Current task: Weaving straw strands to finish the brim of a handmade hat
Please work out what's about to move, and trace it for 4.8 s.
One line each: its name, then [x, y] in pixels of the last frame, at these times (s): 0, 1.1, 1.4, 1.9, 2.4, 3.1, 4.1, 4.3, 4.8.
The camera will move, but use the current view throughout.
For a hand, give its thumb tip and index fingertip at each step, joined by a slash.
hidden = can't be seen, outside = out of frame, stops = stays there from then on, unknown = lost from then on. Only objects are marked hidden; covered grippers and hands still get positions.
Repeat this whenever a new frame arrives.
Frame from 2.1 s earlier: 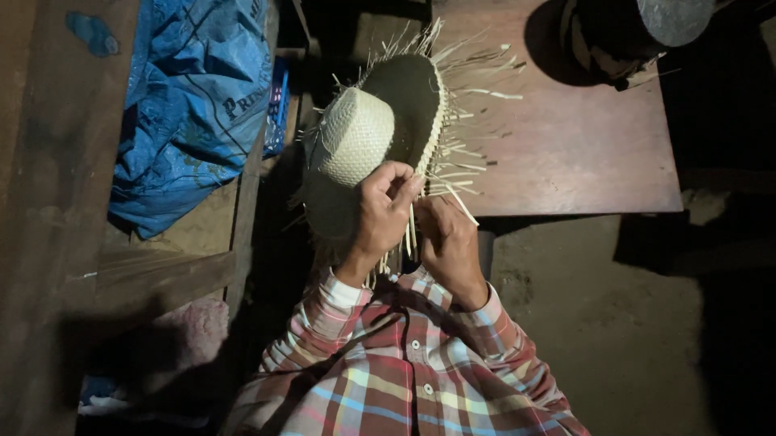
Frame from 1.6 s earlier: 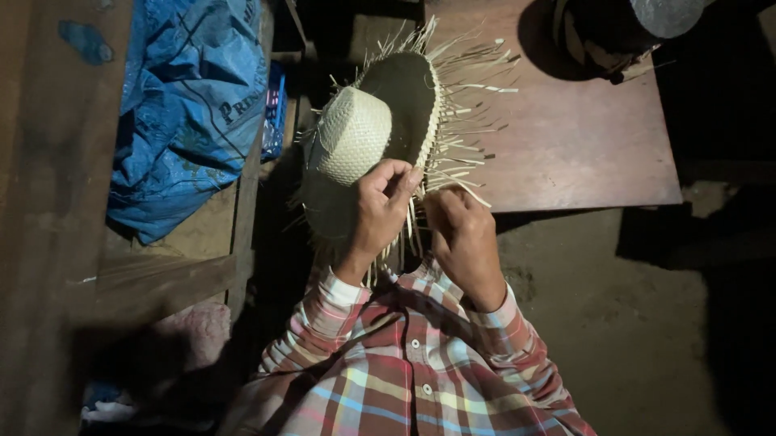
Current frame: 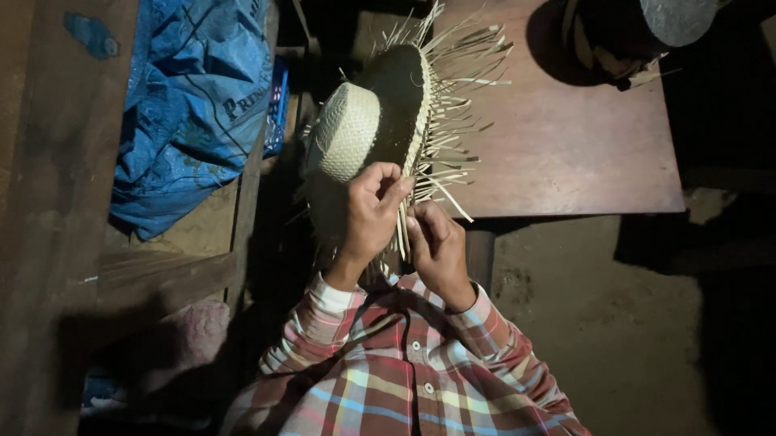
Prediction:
woven straw hat: [366, 139] [395, 97] [410, 90] [420, 102] [421, 104] [530, 80] [527, 66] stops
left hand: [409, 175]/[403, 179] [427, 141]/[426, 156] [439, 144]/[439, 160] [440, 156]/[442, 168] [439, 153]/[447, 168] [576, 153]/[564, 165] [547, 144]/[537, 144] [549, 145]/[537, 145] [542, 150]/[534, 153]

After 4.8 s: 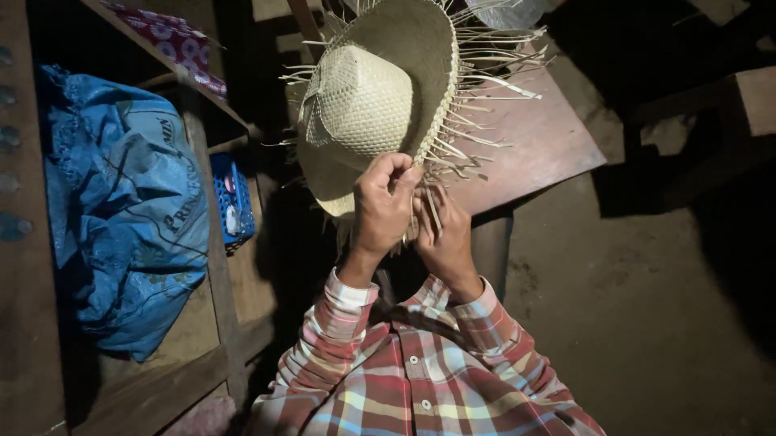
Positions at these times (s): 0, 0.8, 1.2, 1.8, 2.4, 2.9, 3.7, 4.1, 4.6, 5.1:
woven straw hat: [373, 104] [376, 107] [371, 114] [372, 115] [369, 114] [368, 114] [369, 113] [372, 117] [369, 116] [377, 127]
left hand: [417, 165]/[413, 169] [421, 165]/[415, 169] [414, 178]/[410, 181] [413, 170]/[416, 175] [414, 175]/[409, 175] [413, 175]/[408, 178] [409, 166]/[411, 177] [415, 165]/[418, 176] [412, 164]/[416, 175] [426, 174]/[428, 186]
right hand: [416, 200]/[416, 194] [414, 196]/[415, 191] [423, 215]/[418, 204] [458, 217]/[452, 211] [415, 204]/[422, 197] [419, 205]/[418, 200] [427, 220]/[428, 217] [431, 194]/[436, 196] [424, 201]/[426, 193] [422, 200]/[422, 209]

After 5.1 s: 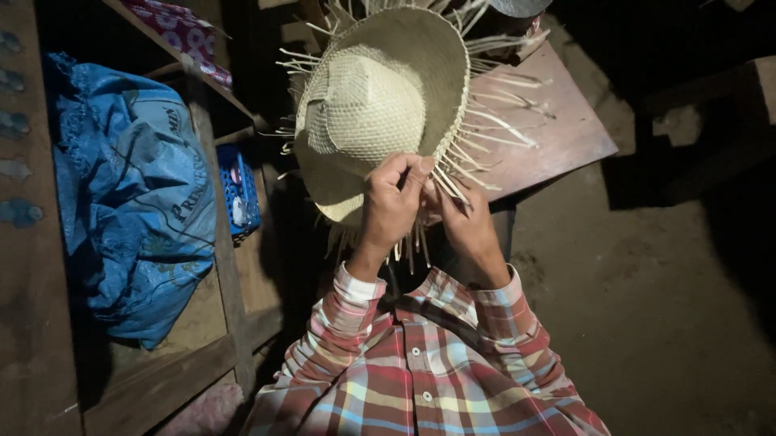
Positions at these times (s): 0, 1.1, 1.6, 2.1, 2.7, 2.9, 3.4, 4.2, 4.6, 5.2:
left hand: [428, 158]/[430, 172] [432, 177]/[424, 177] [427, 171]/[420, 173] [427, 168]/[421, 174] [421, 158]/[422, 170] [422, 160]/[423, 173] [423, 160]/[426, 174] [433, 173]/[427, 176] [432, 174]/[427, 179] [424, 156]/[426, 171]
right hand: [425, 186]/[425, 196] [419, 196]/[421, 193] [420, 209]/[421, 211] [416, 220]/[420, 222] [430, 198]/[435, 195] [425, 192]/[430, 194] [438, 184]/[445, 183] [425, 193]/[429, 192] [433, 208]/[432, 205] [432, 216]/[431, 212]

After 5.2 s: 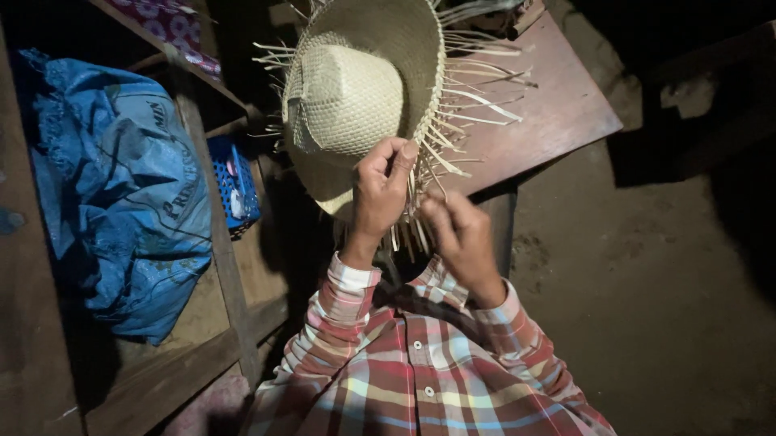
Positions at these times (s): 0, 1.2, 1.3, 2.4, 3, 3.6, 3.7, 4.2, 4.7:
left hand: [412, 142]/[416, 157] [426, 161]/[419, 162] [425, 159]/[420, 163] [427, 154]/[418, 156] [418, 156]/[414, 162] [413, 150]/[412, 160] [408, 146]/[410, 158] [417, 153]/[410, 157] [414, 160]/[411, 163]
right hand: [423, 205]/[423, 199] [427, 193]/[425, 184] [437, 201]/[430, 183] [409, 182]/[418, 179] [424, 193]/[419, 182] [427, 203]/[422, 196] [428, 205]/[421, 189] [406, 189]/[415, 196] [411, 189]/[419, 196]

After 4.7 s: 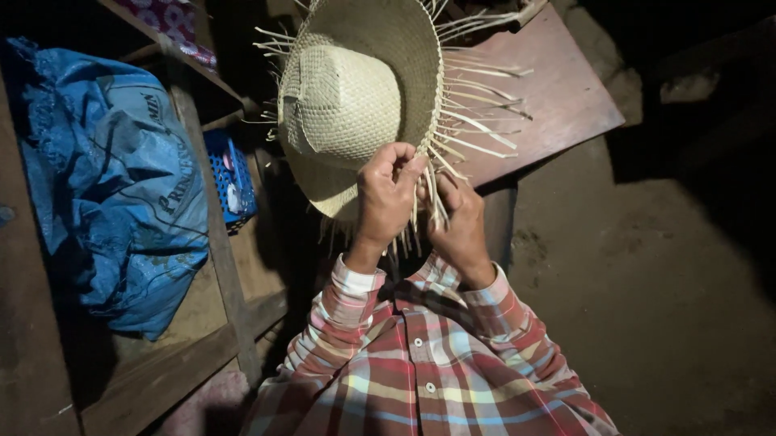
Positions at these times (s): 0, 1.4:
right hand: [417, 186]/[425, 193] [431, 171]/[438, 172]

